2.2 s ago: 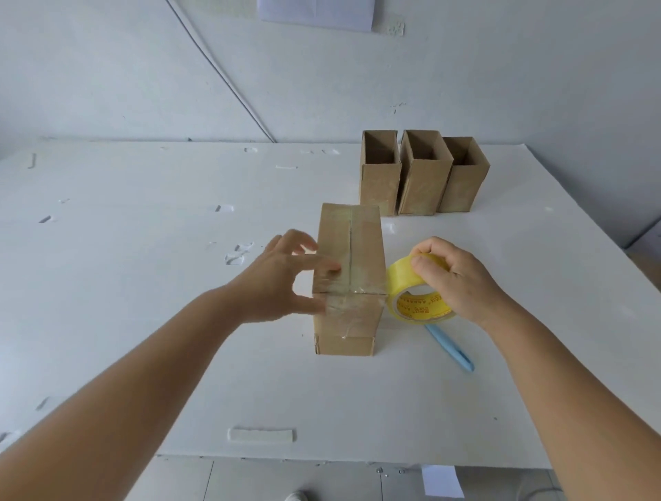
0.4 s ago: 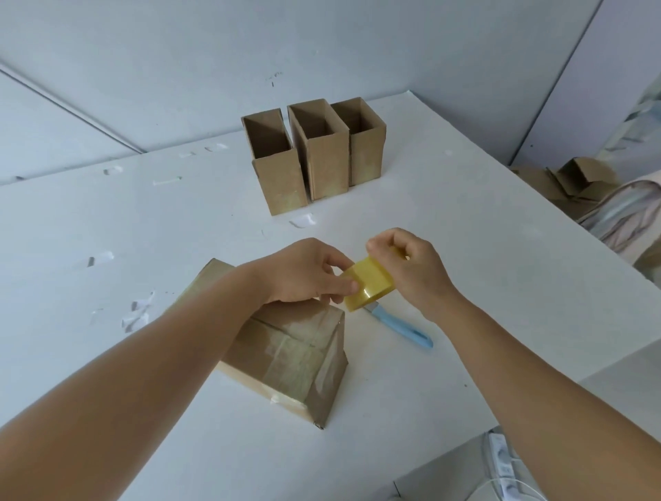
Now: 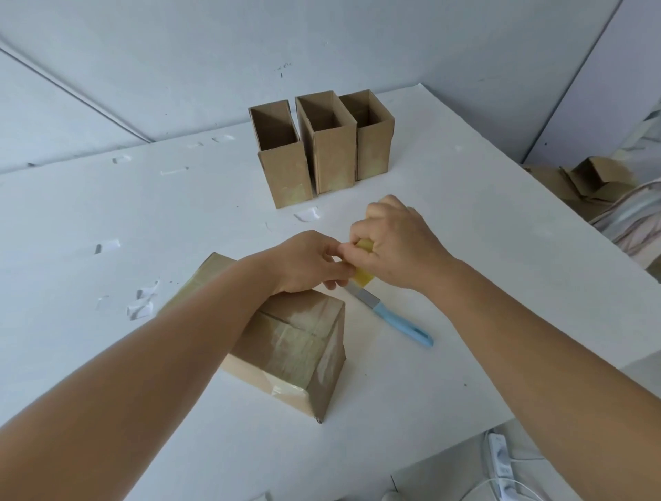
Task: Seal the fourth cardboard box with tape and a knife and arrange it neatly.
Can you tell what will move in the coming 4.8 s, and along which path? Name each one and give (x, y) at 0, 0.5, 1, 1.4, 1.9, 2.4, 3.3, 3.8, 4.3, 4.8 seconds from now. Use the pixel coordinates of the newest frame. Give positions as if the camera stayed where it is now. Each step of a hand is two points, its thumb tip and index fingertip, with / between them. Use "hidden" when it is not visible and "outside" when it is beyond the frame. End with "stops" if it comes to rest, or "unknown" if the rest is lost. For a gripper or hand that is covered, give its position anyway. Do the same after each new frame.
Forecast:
taped brown cardboard box: (271, 339) (275, 338) (278, 340) (278, 342) (274, 342) (275, 341) (276, 340) (270, 342) (269, 347) (269, 359)
yellow tape roll: (362, 263) (371, 227) (373, 229) (375, 232) (371, 231) (367, 222) (314, 172) (294, 203) (276, 200) (277, 201)
knife with blue handle: (387, 314) (387, 314) (387, 306) (424, 309) (437, 287) (403, 308) stops
left hand: (355, 270)/(357, 276) (351, 256)/(356, 251) (350, 256)/(353, 248) (351, 257)/(354, 248) (349, 254)/(349, 246) (348, 251)/(346, 240) (311, 207)/(312, 201) (283, 240)/(279, 227) (272, 240)/(267, 224) (268, 234)/(275, 222)
right hand: (338, 242)/(356, 250) (354, 260)/(406, 187) (390, 299)/(376, 291) (423, 306)/(428, 312) (409, 279)/(372, 264) (386, 304)/(358, 278) (320, 283)/(323, 290) (317, 289)/(322, 298) (323, 300)/(314, 306) (301, 268)/(297, 232)

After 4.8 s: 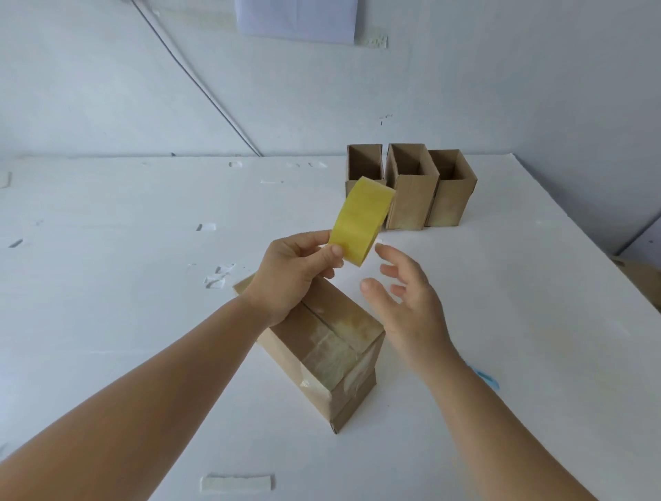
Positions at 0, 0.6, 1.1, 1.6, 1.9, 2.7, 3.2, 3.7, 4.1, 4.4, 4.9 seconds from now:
taped brown cardboard box: (315, 346) (323, 357) (326, 350) (320, 349) (318, 355) (321, 359) (285, 376) (305, 358) (311, 353) (298, 288) (277, 219)
yellow tape roll: (362, 220) (387, 233) (393, 263) (434, 281) (480, 325) (478, 335) stops
left hand: (345, 245)/(351, 238) (377, 242)/(370, 256) (390, 272)/(368, 278) (395, 347)/(384, 303) (380, 369)/(377, 306) (366, 370)/(363, 318) (289, 420)/(269, 348) (307, 390)/(275, 323) (286, 359)/(279, 315) (278, 353)/(273, 291) (258, 223)/(247, 190)
right hand: (362, 280)/(366, 251) (379, 255)/(383, 259) (402, 268)/(394, 273) (439, 288)/(447, 302) (473, 333)/(472, 335) (383, 349)/(368, 308) (308, 420)/(304, 372) (320, 387)/(329, 342) (339, 340)/(347, 330) (333, 314)/(331, 274) (287, 221)/(317, 191)

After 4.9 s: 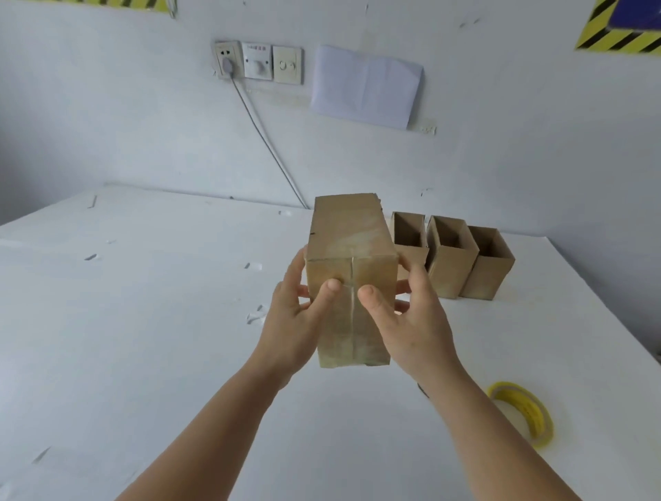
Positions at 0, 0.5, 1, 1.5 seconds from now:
taped brown cardboard box: (351, 277) (356, 255) (349, 252) (357, 253)
left hand: (340, 280)/(327, 248) (347, 303)/(328, 274) (323, 289)/(333, 278) (334, 279)/(344, 267)
right hand: (362, 280)/(385, 258) (354, 295)/(380, 276) (363, 296)/(370, 275) (371, 291)/(372, 279)

